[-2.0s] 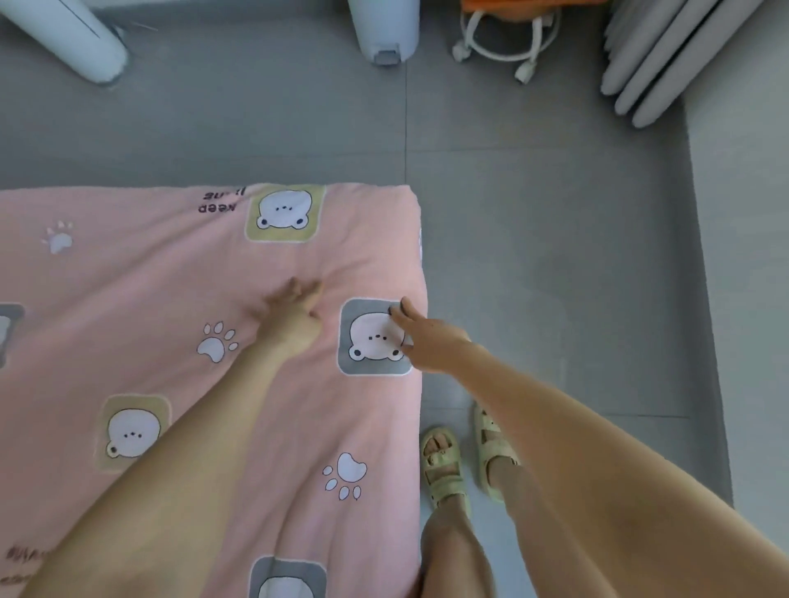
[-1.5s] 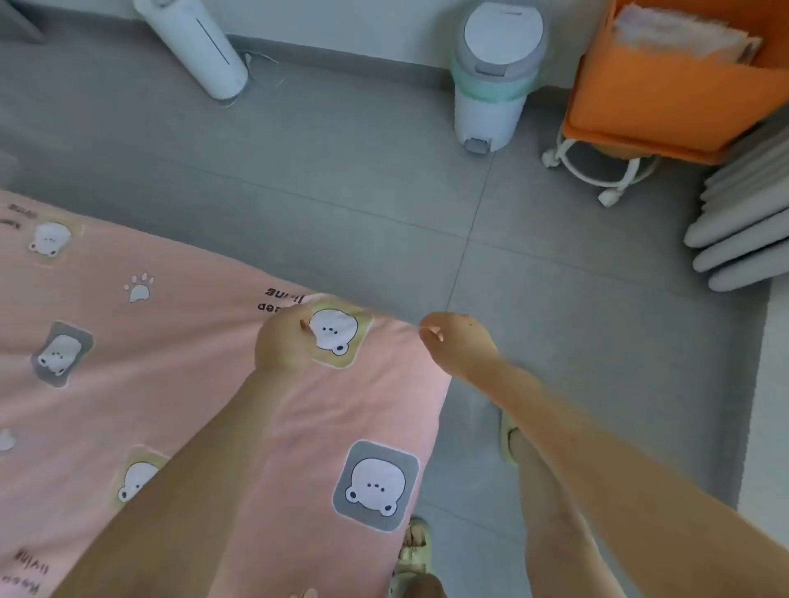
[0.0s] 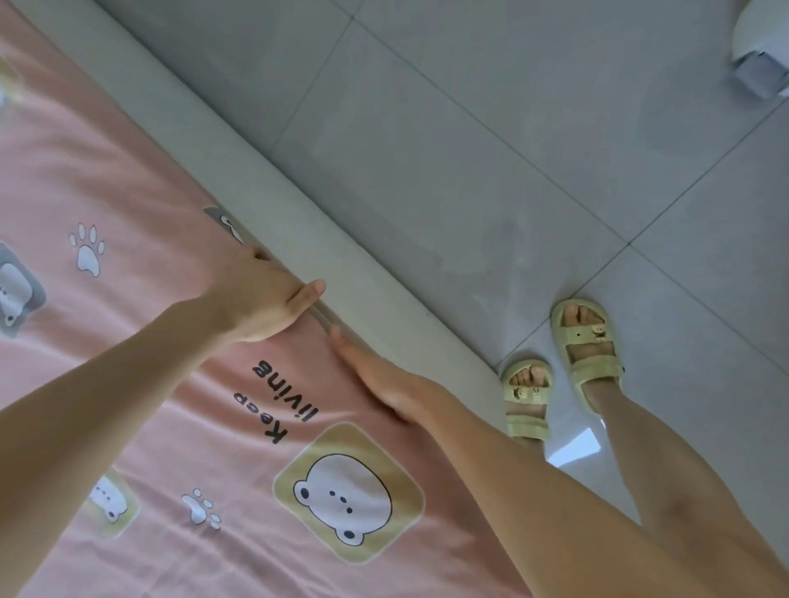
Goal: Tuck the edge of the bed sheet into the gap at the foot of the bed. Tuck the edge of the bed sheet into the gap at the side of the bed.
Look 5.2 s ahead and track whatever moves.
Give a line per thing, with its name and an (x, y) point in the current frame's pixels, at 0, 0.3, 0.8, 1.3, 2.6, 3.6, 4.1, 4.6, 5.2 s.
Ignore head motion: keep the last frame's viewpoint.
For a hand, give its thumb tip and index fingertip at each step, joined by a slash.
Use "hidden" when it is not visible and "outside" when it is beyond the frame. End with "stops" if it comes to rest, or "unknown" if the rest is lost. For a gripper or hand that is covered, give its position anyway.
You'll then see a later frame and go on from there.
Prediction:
pink bear-print bed sheet: (210, 425) (214, 432) (203, 425) (222, 444) (155, 334) (155, 334) (155, 334) (155, 334) outside
left hand: (316, 280)/(297, 303) (334, 283)/(314, 305) (292, 263)/(271, 276) (320, 280)/(294, 290) (121, 230)/(142, 241) outside outside outside outside
right hand: (316, 329)/(303, 363) (366, 348)/(361, 404) (448, 390)/(436, 441) (497, 401)/(466, 448) (311, 207)/(358, 232) outside outside outside outside

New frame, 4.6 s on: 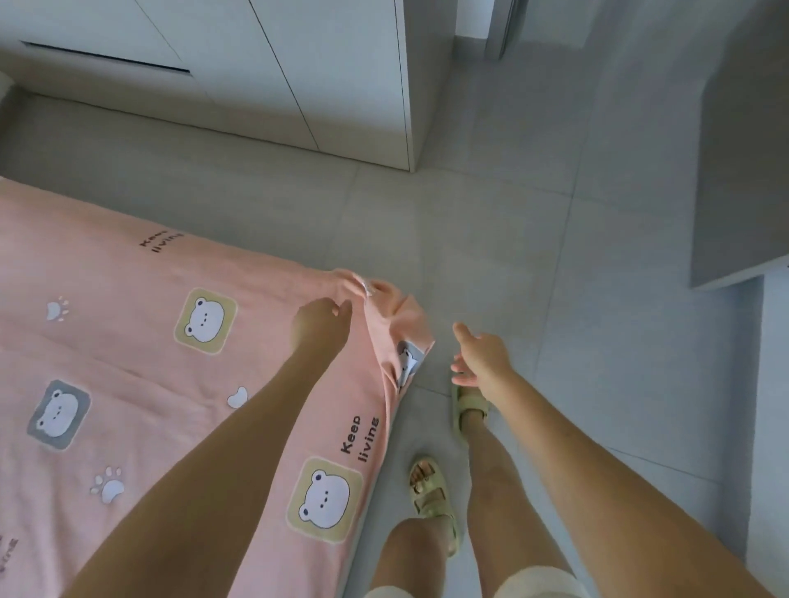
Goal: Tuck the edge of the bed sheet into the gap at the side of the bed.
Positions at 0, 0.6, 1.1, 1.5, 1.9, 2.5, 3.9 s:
pink bear-print bed sheet: (173, 382) (265, 297) (327, 293) (334, 312) (336, 318) (353, 306) (320, 359)
left hand: (345, 299)/(337, 319) (369, 281)/(367, 276) (391, 268)/(387, 258) (395, 293)/(397, 294) (390, 274)/(391, 280) (436, 214)/(436, 202) (387, 256)/(385, 260)
right hand: (455, 324)/(457, 346) (420, 331)/(414, 326) (492, 300)/(492, 318) (483, 307)/(497, 310) (493, 315)/(497, 317) (505, 318)/(501, 324) (440, 333)/(430, 349)

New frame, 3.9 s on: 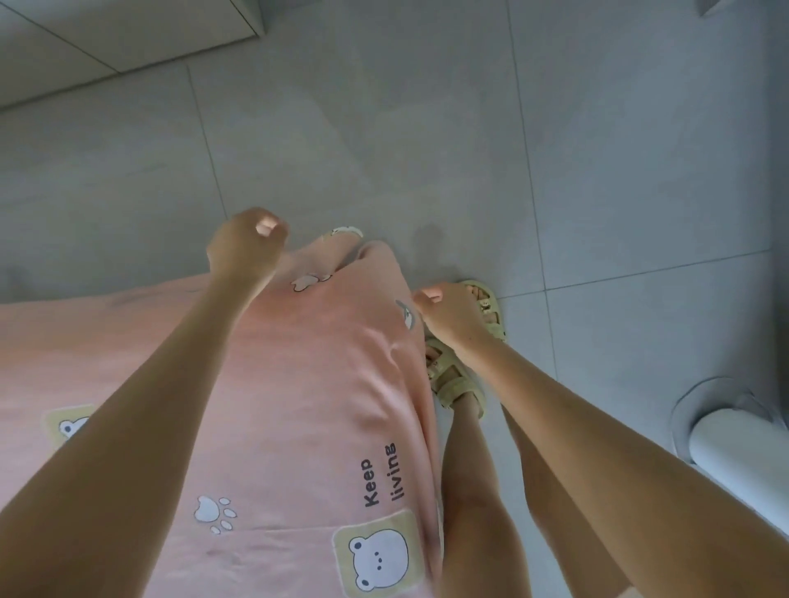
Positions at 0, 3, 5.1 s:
pink bear-print bed sheet: (271, 432) (129, 558) (218, 429)
left hand: (276, 220)/(279, 224) (134, 345)/(193, 412) (223, 261)/(210, 297)
right hand: (415, 291)/(413, 320) (328, 364)/(286, 386) (316, 244)/(311, 308)

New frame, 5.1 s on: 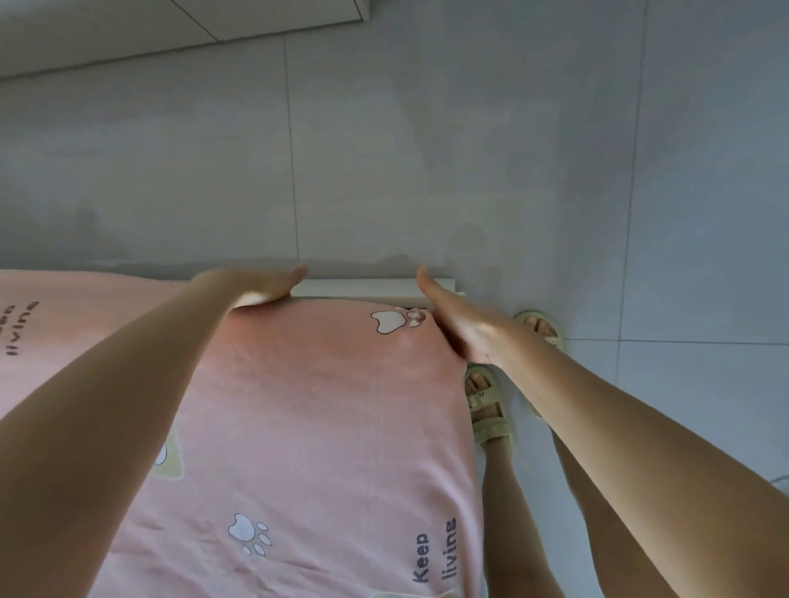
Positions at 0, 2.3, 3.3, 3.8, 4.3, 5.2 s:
pink bear-print bed sheet: (265, 438) outside hidden hidden outside (165, 515)
left hand: (302, 263)/(279, 296) (503, 528)/(472, 490) unknown
right hand: (411, 269)/(388, 334) (508, 536)/(448, 510) unknown

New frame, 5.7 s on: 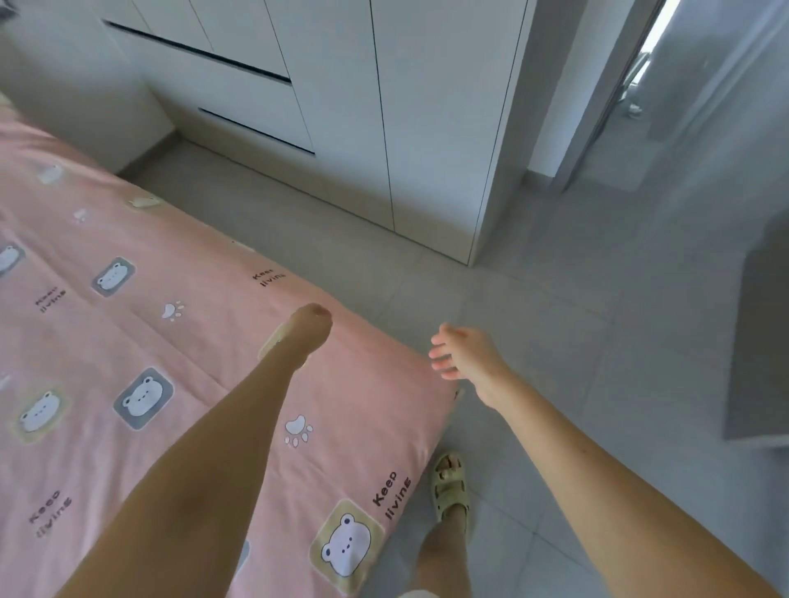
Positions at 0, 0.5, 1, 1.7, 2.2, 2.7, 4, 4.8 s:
pink bear-print bed sheet: (173, 370) (173, 370) (173, 370) (173, 370) (173, 370) (173, 370) outside (6, 172)
left hand: (326, 317)/(332, 315) (317, 242)/(321, 244) (288, 174)/(291, 174) (121, 54)/(127, 52) (24, 31)/(30, 31) outside outside (54, 143)/(52, 148)
right hand: (442, 325)/(430, 343) (420, 233)/(417, 240) (375, 140)/(376, 143) (191, 30)/(191, 32) (95, 10)/(92, 9) (35, 52)/(34, 55) (40, 74)/(36, 76) (104, 157)/(120, 167)

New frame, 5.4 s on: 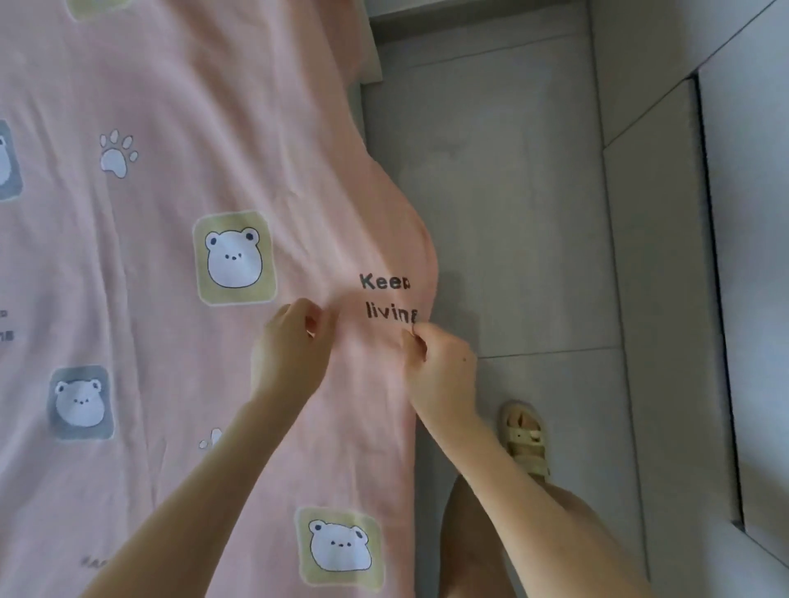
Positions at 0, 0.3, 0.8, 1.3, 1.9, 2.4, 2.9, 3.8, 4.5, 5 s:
pink bear-print bed sheet: (203, 308) (220, 368) (256, 463) (264, 492) outside outside outside outside (112, 156) (133, 146)
left hand: (332, 303)/(323, 327) (358, 378)/(346, 385) (358, 447)/(357, 444) (357, 479)/(353, 446) outside outside/(387, 580) outside/(381, 588) (211, 149)/(206, 168) outside outside
right hand: (401, 329)/(403, 354) (423, 432)/(424, 414) (417, 498)/(437, 529) (431, 556)/(422, 547) outside outside outside (426, 198)/(434, 234) outside outside

